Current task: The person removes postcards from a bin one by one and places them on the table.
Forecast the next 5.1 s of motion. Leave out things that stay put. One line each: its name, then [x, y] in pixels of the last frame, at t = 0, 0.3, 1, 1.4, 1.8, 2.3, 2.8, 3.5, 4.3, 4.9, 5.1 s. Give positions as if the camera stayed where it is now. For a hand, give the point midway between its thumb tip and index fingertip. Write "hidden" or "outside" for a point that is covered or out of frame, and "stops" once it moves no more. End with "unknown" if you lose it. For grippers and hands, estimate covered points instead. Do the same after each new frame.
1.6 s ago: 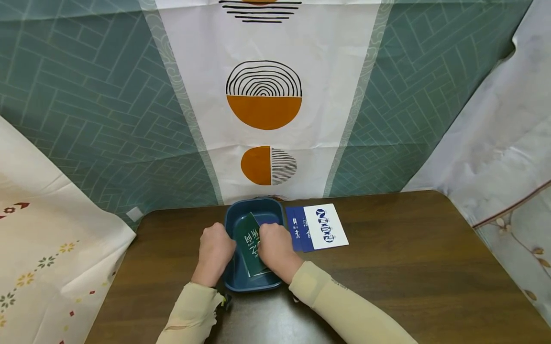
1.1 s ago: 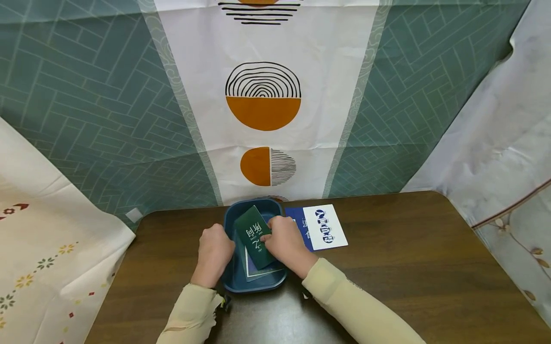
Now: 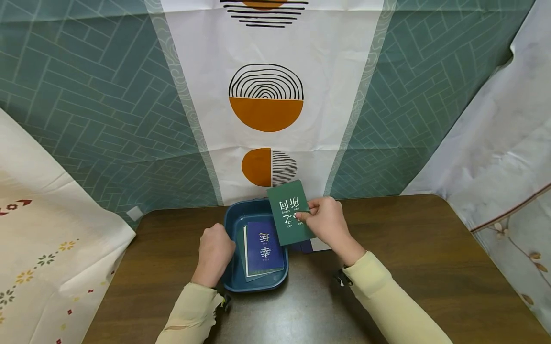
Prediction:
green postcard with four large white characters: [291, 212] [305, 207] [333, 212] [336, 219] [331, 221] [329, 223] stops
blue postcard with two large white characters: [264, 247] [264, 247] [264, 247] [264, 247] [264, 247] [264, 247] [264, 247] [264, 247] [264, 247] [247, 237] [248, 237]
right hand: [298, 214] [314, 208] [342, 214] [345, 222] [342, 224] [338, 226] [341, 225] [334, 215] [272, 219] [252, 248] [254, 249]

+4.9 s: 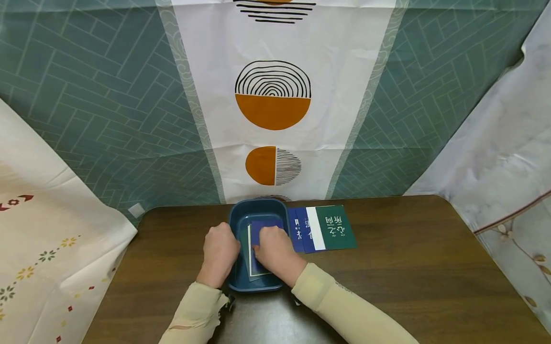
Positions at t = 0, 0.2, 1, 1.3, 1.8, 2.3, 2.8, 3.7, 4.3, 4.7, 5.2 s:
blue postcard with two large white characters: [258, 237] [258, 238] [257, 239] [256, 240] [257, 247] [257, 247] [264, 237] [293, 220] [319, 211] [330, 211] [349, 219]
right hand: [255, 247] [257, 248] [253, 249] [253, 251] [263, 241] [263, 245] [273, 237] [299, 218] [322, 212] [335, 211] [353, 218]

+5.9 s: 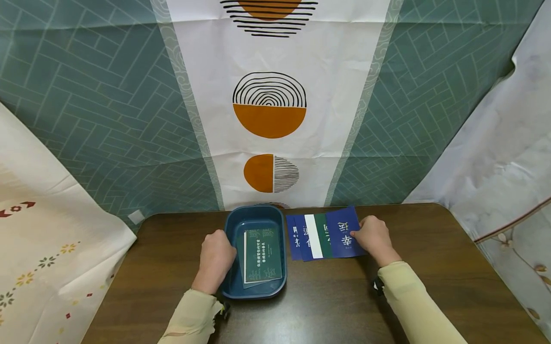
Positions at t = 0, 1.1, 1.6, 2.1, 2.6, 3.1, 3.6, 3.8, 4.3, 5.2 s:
blue postcard with two large white characters: [344, 232] [344, 238] [353, 240] stops
green patterned postcard with small white text: [263, 254] [263, 254] [263, 254] [263, 254] [263, 254] [259, 247] [257, 247] [257, 246] [252, 251] [254, 258]
right hand: [353, 233] [356, 232] [324, 224] [285, 229] [259, 237] [251, 251] [253, 260] [254, 260] [251, 259] [259, 248]

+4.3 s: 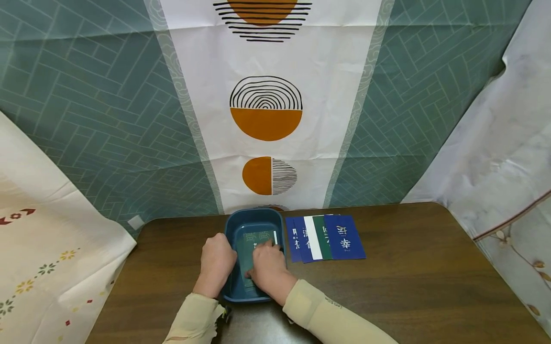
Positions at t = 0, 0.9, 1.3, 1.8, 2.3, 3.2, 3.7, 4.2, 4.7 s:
green patterned postcard with small white text: [251, 251] [252, 259] [253, 256] [256, 254] [259, 246] [283, 222] [311, 216] [343, 219] [357, 226]
right hand: [251, 261] [258, 250] [258, 251] [258, 249] [267, 245] [291, 219] [319, 214] [350, 218] [367, 229]

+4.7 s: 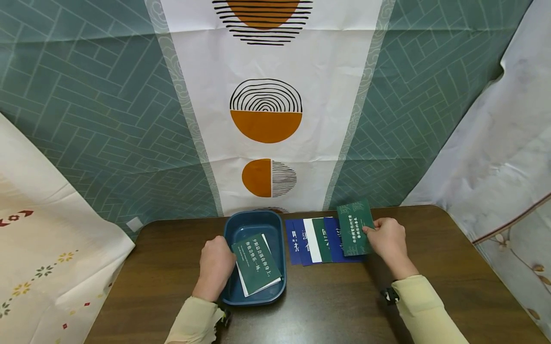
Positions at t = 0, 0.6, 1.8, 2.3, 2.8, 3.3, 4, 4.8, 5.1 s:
green postcard with two long lines of white text: [257, 264] [257, 264] [257, 264] [257, 264] [257, 264] [257, 264] [257, 264] [257, 264] [246, 253]
right hand: [366, 232] [365, 236] [365, 242] [366, 241] [367, 241] [362, 231] [294, 222] [243, 251] [244, 259]

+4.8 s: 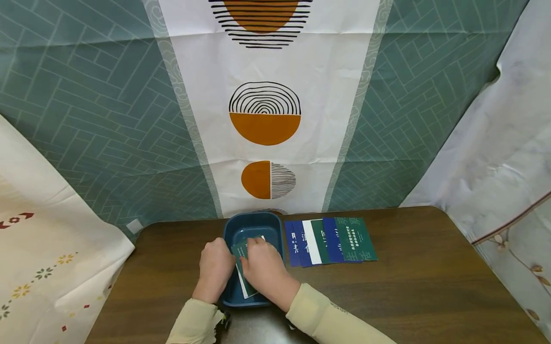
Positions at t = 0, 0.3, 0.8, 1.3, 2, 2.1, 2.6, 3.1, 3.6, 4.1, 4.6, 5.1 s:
green postcard with two long lines of white text: [241, 255] [244, 255] [250, 256] [249, 257] [248, 258] [248, 259] [250, 267] [251, 265] [251, 263] [254, 258] [256, 249] [264, 241]
right hand: [242, 252] [243, 261] [251, 261] [251, 262] [251, 264] [251, 265] [253, 263] [254, 257] [252, 260] [257, 252] [262, 243] [270, 233]

